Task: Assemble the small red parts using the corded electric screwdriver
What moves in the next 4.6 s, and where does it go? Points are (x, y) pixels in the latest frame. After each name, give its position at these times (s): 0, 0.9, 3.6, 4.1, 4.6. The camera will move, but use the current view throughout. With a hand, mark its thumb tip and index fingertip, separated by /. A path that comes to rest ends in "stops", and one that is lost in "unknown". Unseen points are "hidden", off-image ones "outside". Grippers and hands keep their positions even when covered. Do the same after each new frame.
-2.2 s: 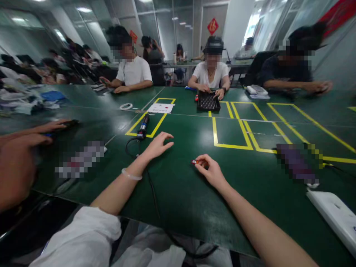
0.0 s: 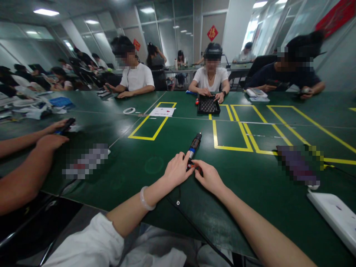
corded electric screwdriver: (193, 149) (153, 131) (145, 129) stops
left hand: (193, 168)/(191, 153) (153, 141)/(150, 133) unknown
right hand: (197, 171)/(191, 162) (194, 171)/(190, 171) (190, 171)/(186, 171) stops

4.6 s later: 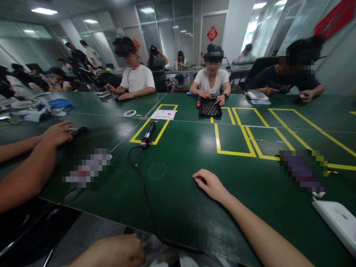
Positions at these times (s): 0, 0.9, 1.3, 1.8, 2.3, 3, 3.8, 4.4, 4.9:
corded electric screwdriver: (149, 133) (149, 133) (149, 133) (149, 133) (149, 133) (149, 133) (149, 133) (151, 133) (160, 139)
small red part: hidden (183, 153) (198, 172) stops
left hand: outside (184, 155)/(185, 152) (197, 174)/(199, 171) (197, 175)/(198, 171) (198, 175)/(199, 172) (199, 176)/(201, 171) (199, 173)/(201, 172) (154, 148)/(150, 137) (163, 153)/(158, 145)
right hand: (197, 179)/(193, 179) (199, 175)/(195, 172) (199, 175)/(199, 171) (199, 176)/(198, 172) (199, 176)/(199, 172) (201, 173)/(202, 170) (201, 174)/(202, 170) (199, 175)/(200, 172) (199, 175)/(199, 172)

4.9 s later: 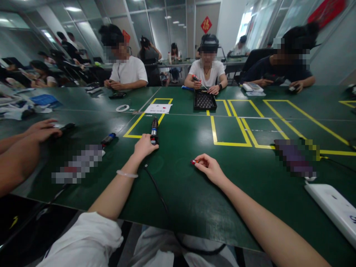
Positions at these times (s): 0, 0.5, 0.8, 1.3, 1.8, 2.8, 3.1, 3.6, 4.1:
corded electric screwdriver: (154, 131) (188, 147) (190, 149) (191, 148) (192, 144) (151, 126) (153, 125) (150, 128) (150, 128)
left hand: (158, 145)/(152, 137) (188, 166)/(186, 152) (190, 168)/(189, 152) (192, 167)/(189, 151) (190, 161)/(187, 146) (150, 135)/(146, 127) (152, 130)/(149, 131) (199, 162)/(203, 155) (197, 162)/(195, 162)

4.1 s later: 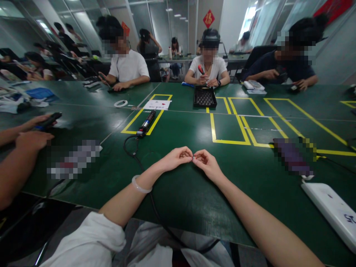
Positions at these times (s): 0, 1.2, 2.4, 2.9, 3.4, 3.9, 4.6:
corded electric screwdriver: (146, 124) (146, 124) (181, 139) (191, 146) (191, 146) (195, 142) (153, 123)
left hand: (194, 159)/(193, 159) (184, 148)/(185, 145) (184, 158)/(179, 145) (190, 166)/(189, 152) (193, 164)/(190, 150) (189, 159)/(188, 144) (152, 135)/(148, 127)

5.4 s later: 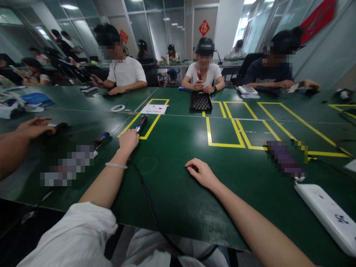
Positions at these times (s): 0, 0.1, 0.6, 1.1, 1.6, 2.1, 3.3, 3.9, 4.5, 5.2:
corded electric screwdriver: (141, 126) (141, 126) (141, 126) (141, 126) (141, 126) (141, 126) (140, 128) (141, 129) (173, 141) (187, 149)
small red part: hidden hidden (178, 160) (185, 165) (187, 164) stops
left hand: (139, 135)/(136, 134) (139, 134)/(135, 134) (182, 154)/(184, 156) (187, 161)/(186, 164) (187, 166)/(187, 162) (186, 166)/(187, 165) (151, 140)/(147, 133) (144, 141)/(139, 135) (175, 157)/(173, 146) (185, 168)/(187, 152)

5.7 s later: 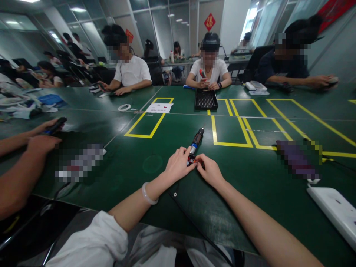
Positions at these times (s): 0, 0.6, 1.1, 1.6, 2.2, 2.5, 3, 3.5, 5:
corded electric screwdriver: (194, 148) (195, 147) (194, 147) (184, 139) (147, 126) stops
left hand: (195, 163)/(193, 149) (195, 163)/(193, 149) (194, 163)/(192, 148) (185, 153)/(182, 140) (150, 135)/(145, 127) (148, 135)/(144, 126) (172, 138)/(173, 139) (194, 160)/(193, 161) (145, 138)/(142, 131)

